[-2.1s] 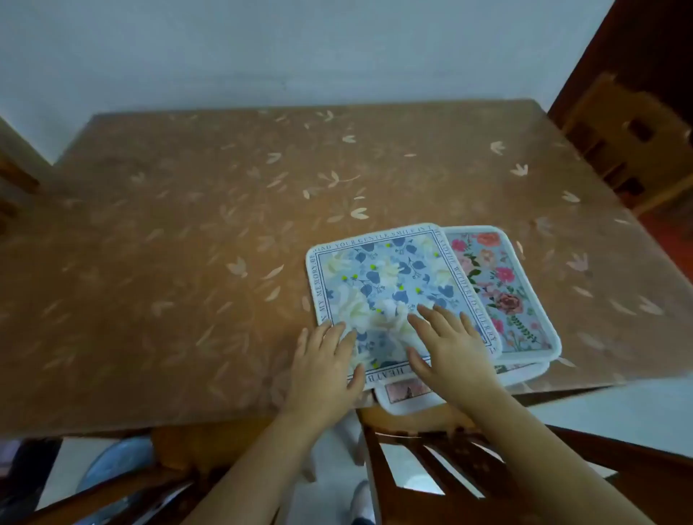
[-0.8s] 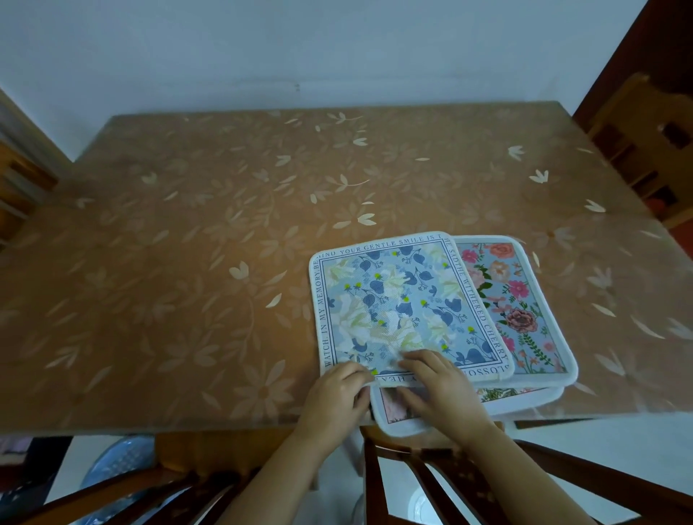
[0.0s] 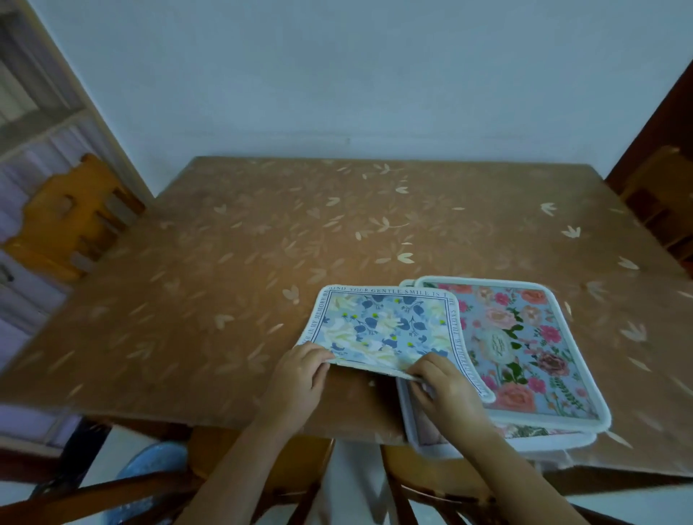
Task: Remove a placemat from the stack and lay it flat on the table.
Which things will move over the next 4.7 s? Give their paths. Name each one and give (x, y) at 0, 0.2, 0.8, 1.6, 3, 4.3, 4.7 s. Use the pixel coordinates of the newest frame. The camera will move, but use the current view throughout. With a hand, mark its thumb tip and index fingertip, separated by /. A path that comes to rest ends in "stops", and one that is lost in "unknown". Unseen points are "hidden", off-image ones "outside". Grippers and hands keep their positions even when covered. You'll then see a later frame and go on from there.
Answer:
blue placemat with white flowers and lettered border: (388, 329) (349, 335) (222, 336) (218, 344) (210, 197) (231, 319) (249, 310)
left hand: (323, 366)/(332, 358) (279, 372)/(289, 364) (143, 359)/(151, 353) (135, 390)/(144, 386) (123, 165)/(131, 161) (169, 388)/(171, 388) (201, 386)/(204, 371)
right hand: (414, 388)/(412, 379) (373, 387)/(372, 382) (227, 380)/(224, 376) (204, 413)/(200, 409) (236, 181)/(229, 177) (251, 385)/(250, 384) (298, 362)/(291, 354)

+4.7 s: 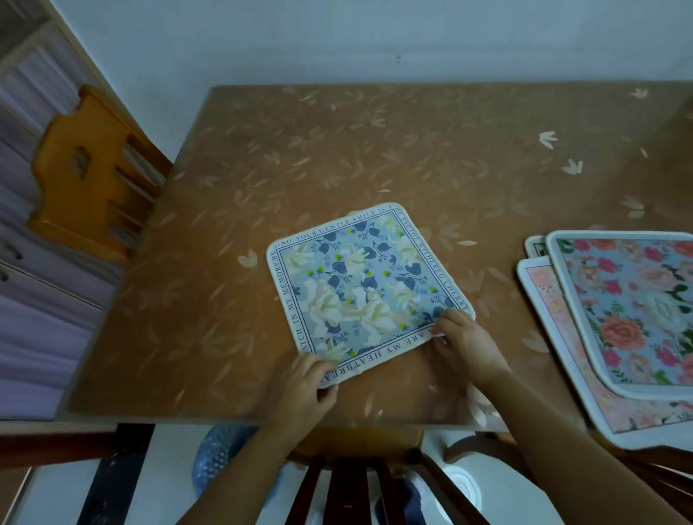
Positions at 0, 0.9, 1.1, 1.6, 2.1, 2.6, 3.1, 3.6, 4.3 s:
blue placemat with white flowers and lettered border: (364, 288) (384, 292) (390, 294) (390, 294) (390, 297) (330, 299) (344, 302) stops
left hand: (335, 385)/(335, 368) (372, 379)/(377, 354) (353, 362)/(355, 355) (369, 362)/(365, 357) (327, 356)/(330, 352) (306, 383)/(306, 380) (307, 390)/(308, 381) (306, 398)/(305, 390) (313, 395)/(306, 394)
right hand: (441, 347)/(437, 339) (441, 373)/(437, 367) (461, 373)/(455, 368) (399, 373)/(397, 359) (397, 393)/(395, 384) (386, 379)/(384, 372) (396, 392)/(395, 389) (394, 395)/(395, 390) (396, 395)/(397, 395)

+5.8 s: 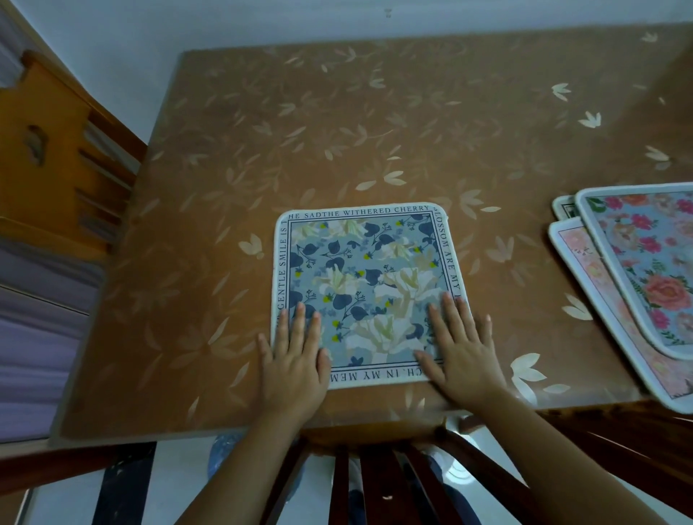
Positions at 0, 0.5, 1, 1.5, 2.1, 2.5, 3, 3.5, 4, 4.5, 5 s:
light blue placemat with pink roses: (658, 260) (658, 260) (658, 260) (658, 260) (658, 260) (658, 260) (658, 260) (658, 260) (658, 260) (658, 260) (627, 268)
left hand: (323, 347)/(315, 314) (348, 287)/(336, 252) (334, 257)/(319, 225) (342, 324)/(327, 285) (404, 395)/(395, 359) (626, 449)/(610, 398) outside outside outside outside outside
right hand: (415, 345)/(431, 301) (364, 289)/(373, 250) (373, 248)/(388, 215) (396, 324)/(410, 282) (451, 393)/(460, 357) (654, 435)/(666, 386) outside outside outside outside outside

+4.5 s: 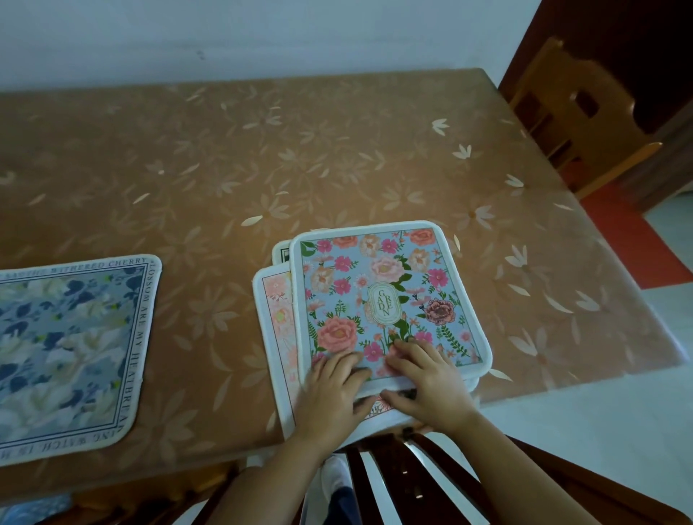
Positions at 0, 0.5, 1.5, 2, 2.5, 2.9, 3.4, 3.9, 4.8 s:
light blue placemat with pink roses: (383, 303) (385, 301) (686, 358) outside outside outside outside (586, 38) (460, 95)
left hand: (373, 396)/(366, 372) (374, 369)/(382, 358) outside outside outside outside outside outside (476, 87)/(475, 88)
right hand: (385, 398)/(392, 363) (419, 368)/(416, 355) outside outside outside outside outside outside (497, 85)/(506, 81)

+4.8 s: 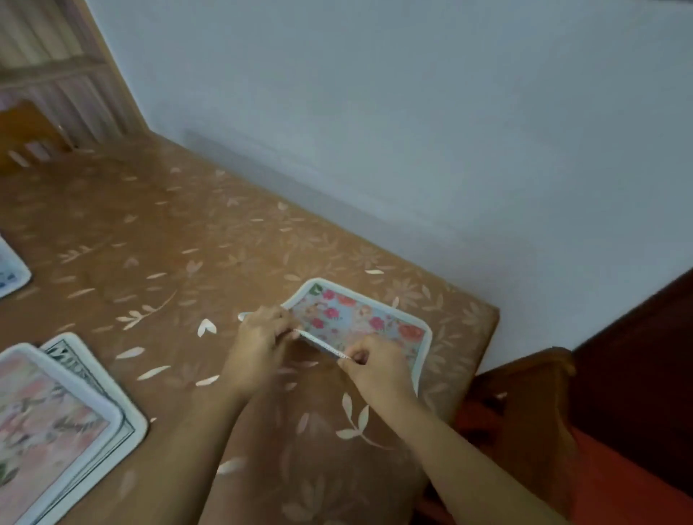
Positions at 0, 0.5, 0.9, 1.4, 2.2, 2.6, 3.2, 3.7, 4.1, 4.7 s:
light blue placemat with pink roses: (349, 327) (313, 389) (309, 395) (318, 392) (323, 385) (326, 385) (347, 357) (353, 351) (352, 348) (314, 385)
left hand: (294, 337)/(299, 336) (242, 460)/(248, 444) (269, 467)/(268, 453) (336, 460)/(326, 444) (385, 489)/(352, 469) (364, 493)/(359, 477) (371, 442)/(369, 429) (372, 417)/(372, 407) (372, 410)/(370, 402) (349, 469)/(344, 466)
right hand: (340, 354)/(345, 358) (286, 476)/(283, 473) (302, 470)/(300, 458) (359, 426)/(353, 413) (388, 464)/(370, 428) (385, 455)/(380, 441) (418, 359)/(413, 358) (407, 349)/(401, 341) (393, 384)/(391, 385) (387, 420)/(383, 416)

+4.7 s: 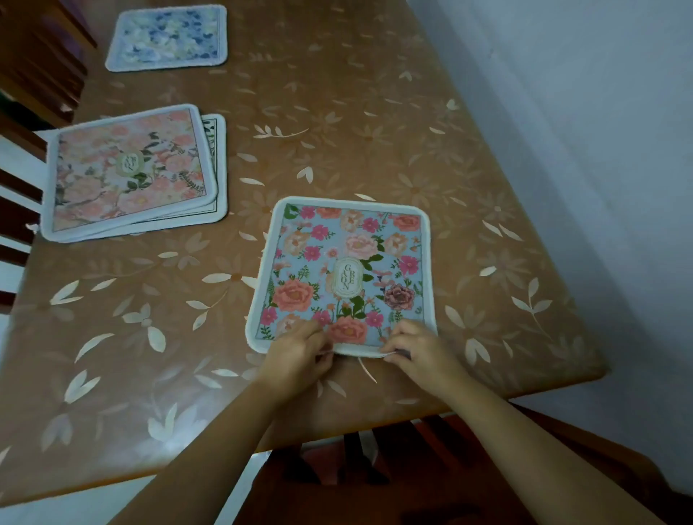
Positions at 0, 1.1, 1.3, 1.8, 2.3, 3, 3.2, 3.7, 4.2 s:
light blue placemat with pink roses: (346, 276) (352, 297) (353, 296) (363, 294) (375, 295) stops
left hand: (325, 359)/(322, 352) (319, 390)/(327, 380) (322, 395)/(325, 382) (335, 391)/(338, 381) (326, 391)/(336, 373) (341, 393)/(332, 394) (338, 401)/(335, 390) (340, 398)/(338, 379) (340, 395)/(337, 388)
right hand: (384, 354)/(383, 348) (435, 368)/(426, 364) (436, 373)/(430, 367) (452, 368)/(448, 367) (462, 374)/(452, 362) (464, 381)/(453, 365) (462, 384)/(445, 356) (456, 375)/(441, 349) (460, 380)/(451, 366)

